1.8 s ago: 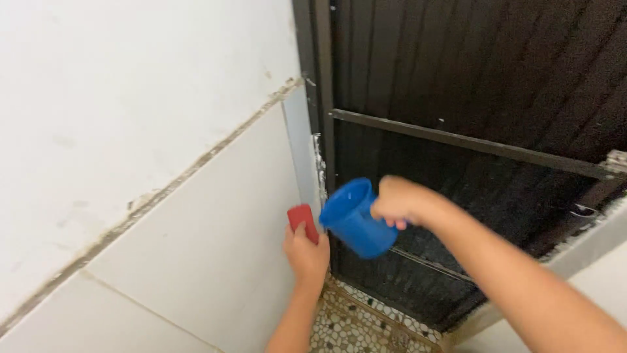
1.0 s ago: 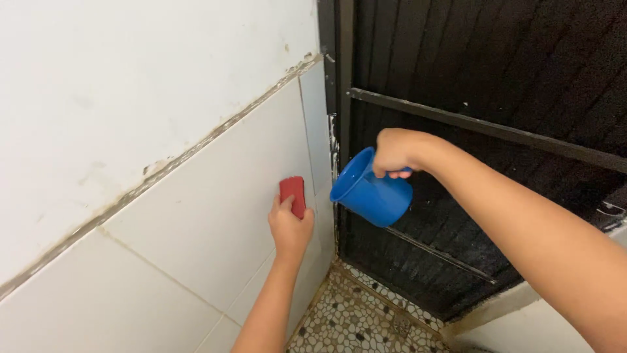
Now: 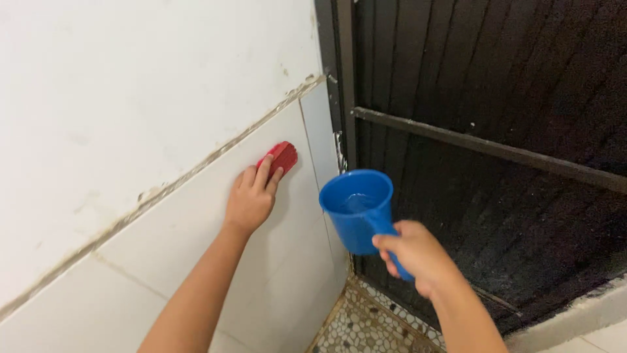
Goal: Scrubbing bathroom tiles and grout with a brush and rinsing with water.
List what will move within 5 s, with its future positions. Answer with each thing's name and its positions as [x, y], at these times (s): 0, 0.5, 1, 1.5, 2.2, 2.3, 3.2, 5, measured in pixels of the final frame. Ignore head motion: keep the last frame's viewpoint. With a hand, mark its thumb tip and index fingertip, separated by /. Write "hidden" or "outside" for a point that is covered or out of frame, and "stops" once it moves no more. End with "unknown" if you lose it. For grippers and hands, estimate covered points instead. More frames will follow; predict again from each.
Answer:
red scrub brush: [279, 159] [299, 178] [313, 202] [326, 120] [325, 171] [324, 188] [319, 132] [333, 239]
blue plastic water dipper: [361, 213] [344, 214] [360, 202] [372, 210] [386, 202] [385, 208] [394, 205] [369, 253]
left hand: [269, 186]/[277, 167] [291, 200]/[299, 187] [308, 221]/[311, 201] [322, 139]/[324, 127] [322, 188]/[322, 182] [320, 201]/[320, 195] [316, 147]/[318, 140] [337, 256]/[337, 245]
right hand: [375, 238]/[383, 244] [355, 239]/[363, 244] [373, 234]/[379, 240] [385, 244]/[389, 250] [408, 232]/[411, 237] [408, 234]/[412, 240] [418, 232]/[420, 237] [380, 295]/[386, 295]

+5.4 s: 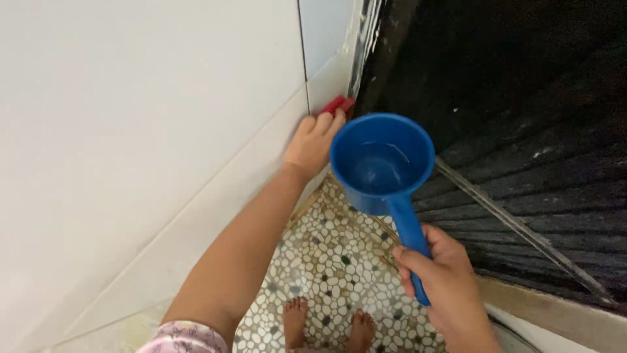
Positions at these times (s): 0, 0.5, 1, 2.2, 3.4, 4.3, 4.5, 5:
red scrub brush: [335, 108] [315, 138] [272, 210] [297, 193] [289, 202] [267, 223] [253, 237] [294, 187]
blue plastic water dipper: [383, 168] [381, 172] [386, 178] [382, 186] [380, 203] [356, 175] [356, 176] [358, 166]
left hand: [330, 140]/[338, 119] [311, 169]/[314, 154] [279, 228]/[283, 211] [298, 212]/[302, 203] [292, 221]/[292, 212] [267, 242]/[271, 227] [257, 250]/[264, 235] [296, 208]/[298, 196]
right hand: [396, 246]/[399, 245] [399, 253]/[400, 250] [412, 278]/[417, 271] [393, 264]/[398, 261] [386, 264]/[387, 261] [362, 225]/[365, 225] [363, 226]/[366, 226] [360, 213]/[363, 213]

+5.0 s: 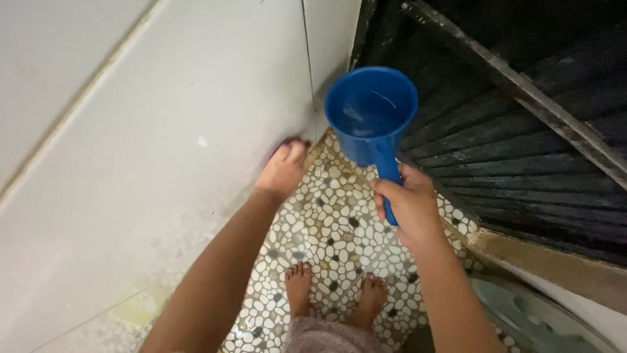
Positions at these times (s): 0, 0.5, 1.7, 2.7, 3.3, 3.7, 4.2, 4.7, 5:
red scrub brush: [287, 148] [255, 195] [279, 105] [136, 103] hidden outside hidden hidden hidden
blue plastic water dipper: [371, 118] [367, 119] [524, 103] hidden hidden hidden hidden hidden hidden
left hand: [291, 174]/[293, 158] [267, 216]/[271, 196] [259, 143]/[263, 117] [100, 129]/[117, 61] unknown
right hand: [373, 182]/[377, 182] [371, 186]/[375, 187] [519, 271]/[515, 273] unknown

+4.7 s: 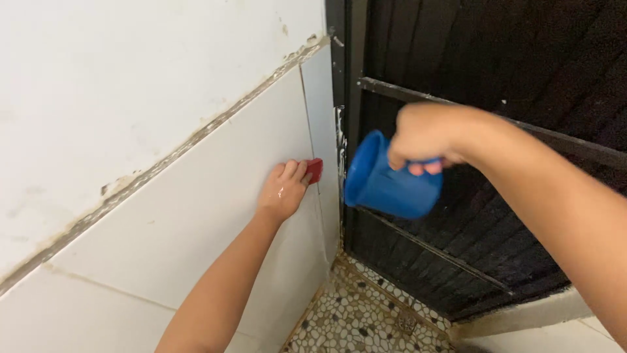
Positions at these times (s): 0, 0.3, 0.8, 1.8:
red scrub brush: [311, 172] [308, 149] [323, 148] [342, 146]
blue plastic water dipper: [392, 179] [341, 124] [424, 200] [384, 148]
left hand: [304, 183]/[304, 177] [306, 154]/[306, 147] [322, 168]/[320, 143] [346, 132]/[358, 135]
right hand: [394, 164]/[407, 165] [371, 99]/[383, 105] [450, 177]/[465, 188] [443, 143]/[441, 142]

